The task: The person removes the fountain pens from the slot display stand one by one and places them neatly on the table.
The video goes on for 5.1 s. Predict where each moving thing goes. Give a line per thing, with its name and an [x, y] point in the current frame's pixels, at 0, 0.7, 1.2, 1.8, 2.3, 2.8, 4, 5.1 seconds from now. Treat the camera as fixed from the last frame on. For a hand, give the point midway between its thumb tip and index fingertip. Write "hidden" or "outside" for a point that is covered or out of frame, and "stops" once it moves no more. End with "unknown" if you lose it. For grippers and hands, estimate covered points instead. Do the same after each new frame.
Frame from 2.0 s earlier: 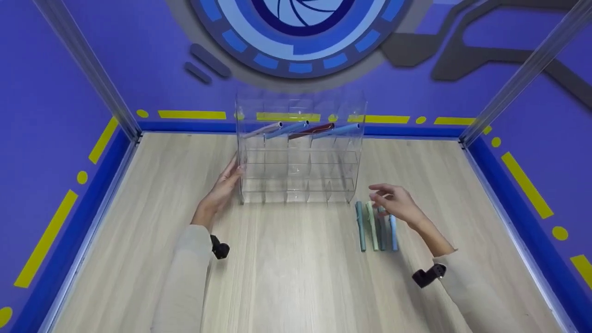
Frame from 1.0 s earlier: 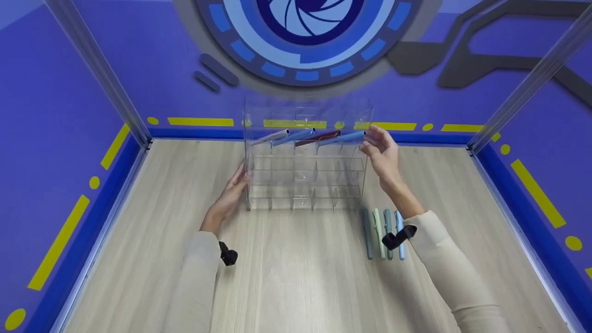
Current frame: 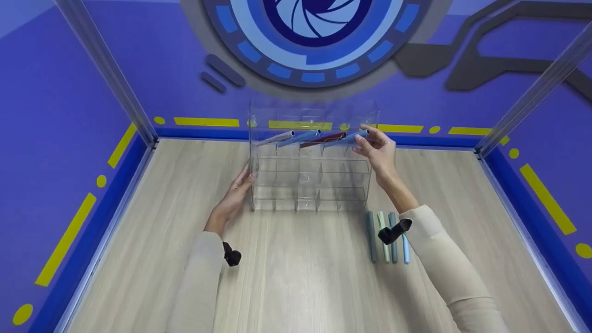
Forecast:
slate blue fountain pen: [346, 140] [346, 140] [358, 137] [381, 137] [399, 159] [440, 177] [427, 238] [418, 239]
right hand: [360, 136] [357, 142] [370, 139] [397, 136] [414, 148] [450, 163] [427, 224] [418, 227]

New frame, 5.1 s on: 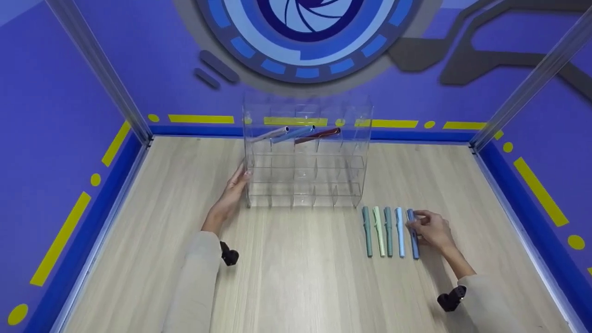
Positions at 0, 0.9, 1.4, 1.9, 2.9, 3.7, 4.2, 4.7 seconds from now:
dark red fountain pen: [317, 136] [317, 136] [317, 136] [317, 136] [317, 136] [330, 135] [359, 139] [383, 153]
right hand: [413, 222] [417, 217] [410, 202] [377, 179] [334, 135] [342, 135] [376, 137] [401, 143]

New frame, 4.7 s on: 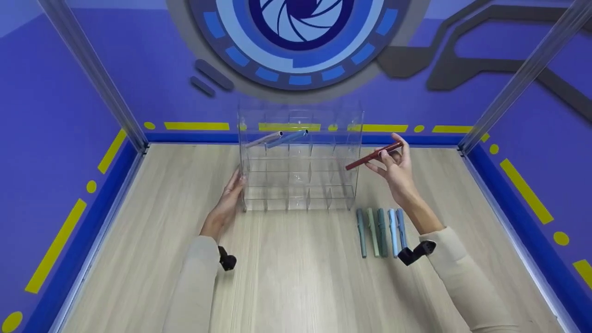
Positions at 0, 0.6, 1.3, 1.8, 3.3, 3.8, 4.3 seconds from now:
dark red fountain pen: [374, 155] [397, 174] [414, 189] [414, 203] [414, 233] [411, 233] [408, 223]
right hand: [391, 145] [406, 163] [418, 179] [419, 193] [413, 225] [414, 224] [417, 212]

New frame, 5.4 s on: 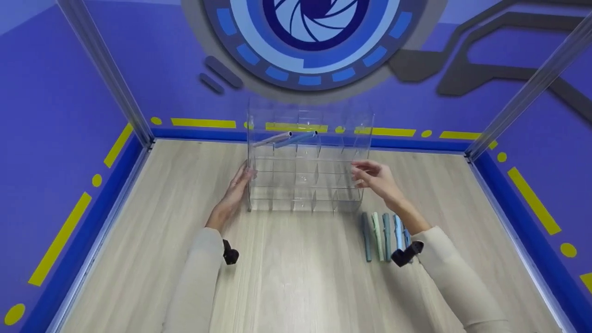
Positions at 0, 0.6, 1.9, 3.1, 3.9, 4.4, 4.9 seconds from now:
blue fountain pen: [295, 140] [295, 140] [298, 140] [357, 155] [404, 182] [426, 199] [440, 223]
right hand: [355, 171] [328, 144] [307, 142] [366, 144] [410, 171] [425, 192] [437, 215]

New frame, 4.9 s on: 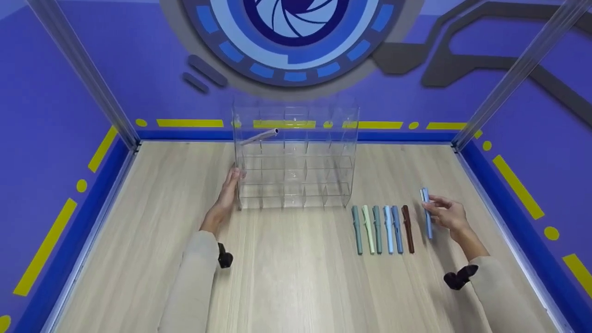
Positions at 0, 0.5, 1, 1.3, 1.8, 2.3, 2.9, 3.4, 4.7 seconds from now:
blue fountain pen: [427, 213] [421, 227] [419, 227] [417, 226] stops
right hand: [425, 205] [421, 218] [419, 218] [419, 218] [425, 209] [398, 192] [340, 180] [298, 152] [272, 137]

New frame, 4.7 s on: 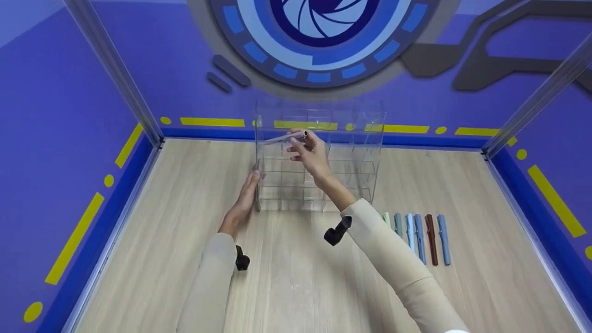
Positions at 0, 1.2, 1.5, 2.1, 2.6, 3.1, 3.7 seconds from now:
pale pink fountain pen: [286, 138] [343, 149] [360, 157] [389, 167] [419, 180] [452, 201] [463, 239]
right hand: [294, 139] [353, 135] [370, 142] [396, 154] [425, 167] [455, 191] [462, 227]

